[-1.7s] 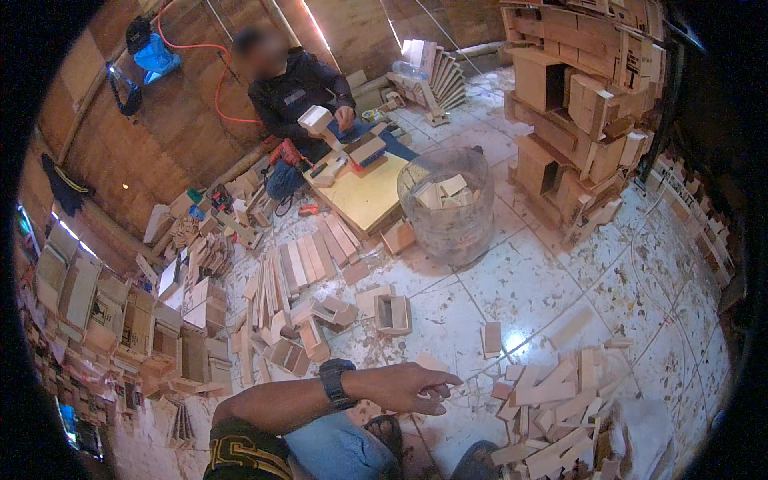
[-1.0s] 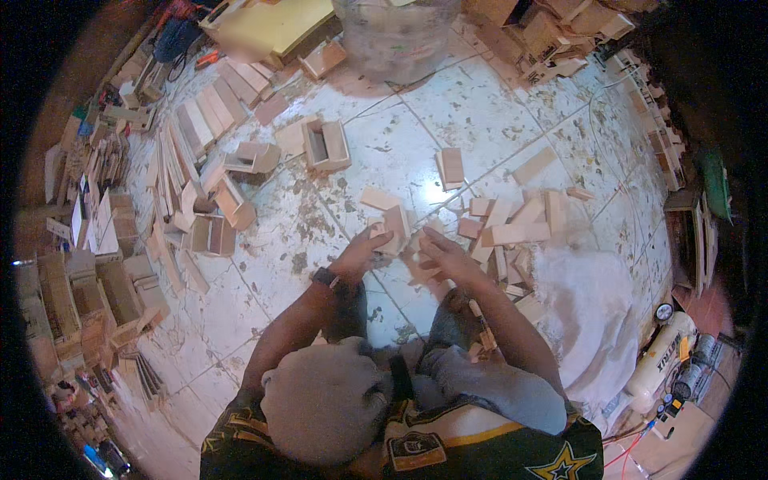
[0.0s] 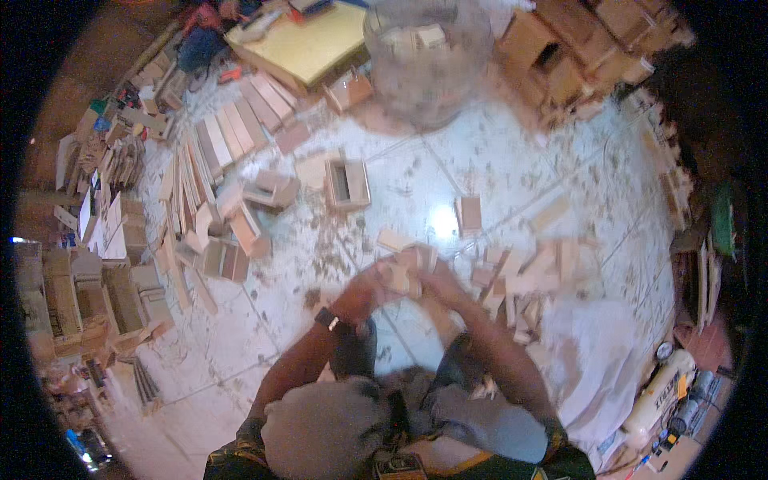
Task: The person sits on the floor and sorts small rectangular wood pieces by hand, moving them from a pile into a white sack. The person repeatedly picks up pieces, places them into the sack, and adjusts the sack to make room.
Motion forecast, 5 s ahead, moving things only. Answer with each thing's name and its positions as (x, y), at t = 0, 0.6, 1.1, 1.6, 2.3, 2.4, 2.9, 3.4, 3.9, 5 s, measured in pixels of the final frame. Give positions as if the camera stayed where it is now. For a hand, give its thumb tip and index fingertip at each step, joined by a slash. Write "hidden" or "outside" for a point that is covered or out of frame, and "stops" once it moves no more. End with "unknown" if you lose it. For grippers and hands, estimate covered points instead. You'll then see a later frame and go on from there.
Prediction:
handful of small wood blocks: (403, 271) (609, 7) (440, 39) hidden hidden hidden hidden hidden hidden hidden
small pale wood block: hidden (402, 272) (408, 271) outside hidden hidden hidden hidden hidden hidden
flat pale wood piece: (394, 241) (394, 241) (394, 241) (394, 241) (406, 247) (398, 247) (392, 254) (385, 254) (385, 256) (393, 262)
thick reddish wood block: (468, 215) (468, 215) (468, 215) (468, 215) (468, 215) (468, 215) (468, 215) (468, 215) (479, 184) (464, 222)
thin rectangular wood slat: hidden (417, 275) (417, 275) (417, 275) (417, 273) (415, 274) (412, 287) (426, 311) (435, 311) (435, 311)
left hand: (387, 265)/(402, 259) (393, 271)/(396, 259) (395, 278)/(395, 256) (381, 272)/(379, 252) (381, 276)/(405, 234) (383, 273)/(396, 233) (391, 292)/(386, 242) (387, 290)/(375, 241) (385, 290)/(376, 245) (397, 281)/(399, 262)
right hand: (411, 273)/(408, 255) outside (413, 275)/(420, 269) (499, 14)/(509, 12) (431, 286)/(434, 266) (433, 287)/(436, 269) (432, 296)/(425, 278) (439, 322)/(426, 295) (473, 197)/(485, 172) (464, 236)/(459, 219)

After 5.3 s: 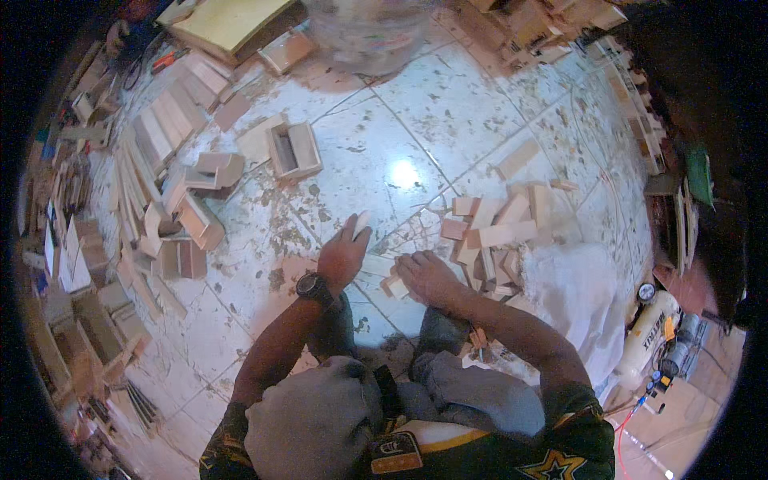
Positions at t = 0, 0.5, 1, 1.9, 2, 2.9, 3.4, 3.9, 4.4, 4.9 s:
white woven sack: (576, 302) (576, 302) (576, 302) (601, 301) (606, 303) (612, 321) (610, 310) (610, 306) (607, 304) (607, 314)
flat pale wood piece: (361, 224) (335, 223) (393, 249) hidden hidden hidden hidden hidden hidden hidden
thin rectangular wood slat: (395, 286) (388, 247) (436, 246) stops
thin whitish wood slat: (377, 265) (384, 251) (422, 257) stops
short tan wood block: hidden hidden hidden hidden hidden hidden hidden hidden (563, 249) (550, 236)
left hand: (365, 247)/(365, 229) (342, 232)/(333, 213) (388, 265)/(383, 237) (399, 248)/(409, 217) (423, 251)/(441, 221) (603, 283)/(617, 279) (580, 253)/(598, 255) (586, 281)/(589, 269) (572, 245)/(568, 227) (554, 233)/(551, 232)
right hand: (411, 287)/(398, 264) (391, 265)/(401, 248) (454, 239)/(462, 218) (569, 315)/(578, 308) (583, 317)/(595, 310) (600, 296)/(595, 298) (577, 273)/(582, 270) (570, 286)/(577, 271) (573, 274)/(581, 259) (573, 250)/(577, 239)

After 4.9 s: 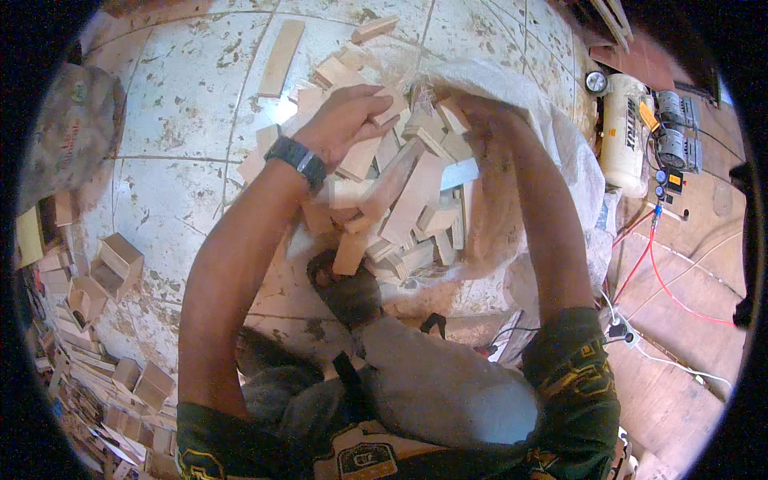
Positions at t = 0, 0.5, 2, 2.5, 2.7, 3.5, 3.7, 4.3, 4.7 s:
white woven sack: (550, 150) (539, 166) (539, 142) (537, 157) (540, 160) (535, 167) (537, 165) (539, 177) (536, 173)
short tan wood block: (389, 106) (374, 120) hidden hidden hidden hidden hidden hidden hidden
short pale wood block: (454, 115) (428, 130) hidden hidden hidden hidden hidden hidden hidden
left hand: (387, 99)/(389, 98) (354, 111)/(373, 104) (232, 150)/(230, 128) (242, 165)/(242, 147) (254, 166)/(253, 150) (280, 167)/(280, 149) (270, 167)/(271, 150) (279, 172)/(280, 154) (275, 168)/(276, 147)
right hand: (448, 92)/(449, 75) (414, 143)/(427, 115) (514, 172)/(510, 167) (513, 222)/(513, 205) (505, 233)/(508, 214) (510, 226)/(512, 210) (505, 223)/(508, 206) (482, 246)/(493, 227) (494, 240)/(504, 221)

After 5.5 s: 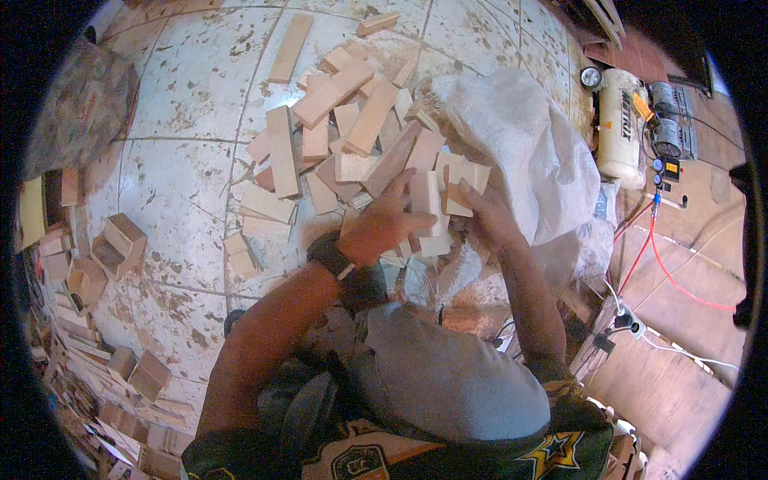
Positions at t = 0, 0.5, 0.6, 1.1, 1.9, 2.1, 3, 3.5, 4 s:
stack of small wood blocks: (427, 204) (410, 197) (419, 187) (373, 180) (408, 220) (407, 227) (397, 227) (349, 185) (270, 160)
chunky pale wood block: (466, 185) (485, 193) (483, 192) hidden hidden hidden hidden hidden hidden
striped-grain wood block: hidden hidden hidden hidden hidden hidden (504, 216) (402, 162) (298, 153)
long pale wood slat: (434, 149) (434, 149) (434, 149) (441, 198) (444, 209) stops
left hand: (430, 217)/(420, 183) (416, 209)/(404, 166) (422, 207)/(402, 156) (385, 194)/(392, 164) (417, 238)/(408, 185) (405, 254)/(394, 185) (416, 236)/(404, 184) (361, 178)/(359, 142) (265, 155)/(279, 134)
right hand: (457, 182)/(449, 178) (476, 195)/(467, 183) (482, 200)/(466, 186) (466, 202)/(470, 190) (512, 199)/(518, 191) (510, 199)/(518, 188) (515, 204)/(495, 192) (402, 164)/(399, 150) (272, 187)/(301, 115)

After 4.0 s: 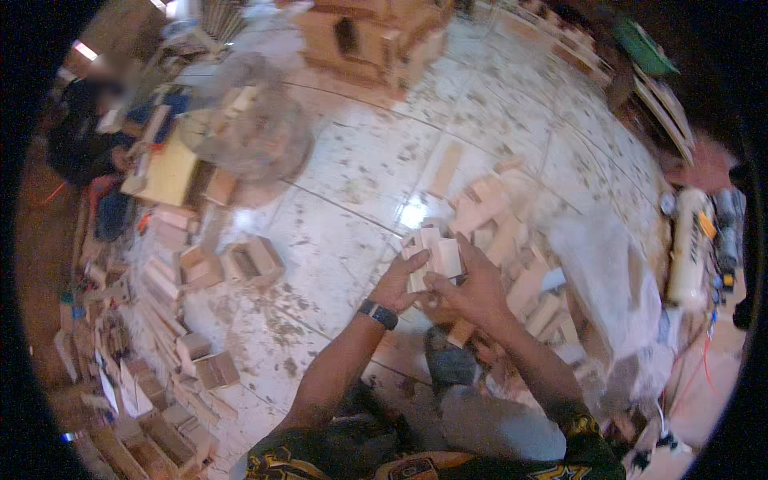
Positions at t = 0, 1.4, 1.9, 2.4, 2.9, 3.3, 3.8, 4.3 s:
left hand: (421, 250)/(431, 237) (311, 309)/(311, 290) (301, 332)/(302, 315) (303, 345)/(304, 328) (304, 344)/(305, 327) (308, 351)/(307, 333) (313, 344)/(315, 326) (334, 340)/(339, 322)
right hand: (430, 275)/(457, 231) (585, 320)/(588, 315) (571, 339)/(575, 327) (568, 361)/(573, 361) (572, 364)/(566, 364) (551, 393)/(555, 386) (543, 381)/(543, 385) (554, 384)/(552, 393)

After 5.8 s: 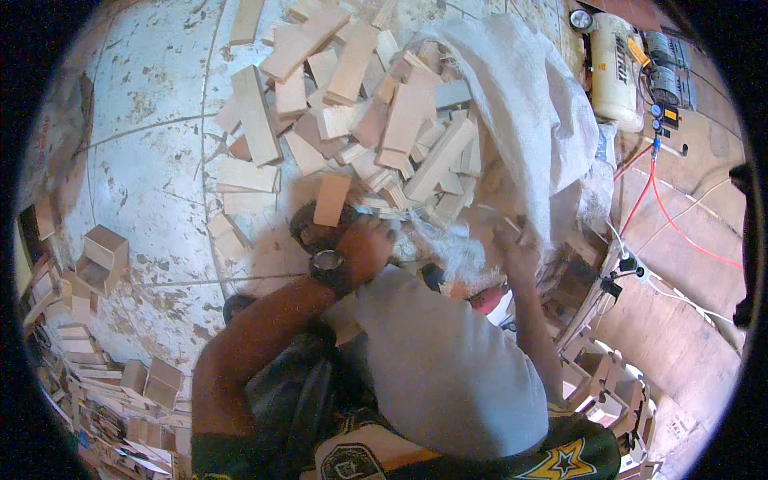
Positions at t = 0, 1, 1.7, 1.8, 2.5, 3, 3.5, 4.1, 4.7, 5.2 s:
bunch of short wood offcuts: (502, 223) (510, 170) (326, 129) (280, 130) hidden hidden hidden hidden hidden hidden
square ribbed wood block: hidden (361, 166) (299, 130) (262, 135) hidden hidden hidden hidden hidden hidden
left hand: (384, 247)/(390, 231) (352, 181)/(367, 157) (303, 130)/(316, 106) (281, 124)/(293, 104) (112, 98)/(75, 107) (387, 247)/(389, 232) (388, 223)/(386, 203) (403, 224)/(401, 212) (400, 231)/(400, 219) (404, 226)/(407, 191)
right hand: (497, 238)/(512, 227) (486, 173)/(488, 155) (324, 164)/(349, 84) (296, 179)/(314, 90) (478, 157)/(478, 148) (477, 203)/(485, 188) (465, 204)/(464, 190) (486, 190)/(490, 170) (426, 218)/(443, 196) (464, 231)/(462, 212)

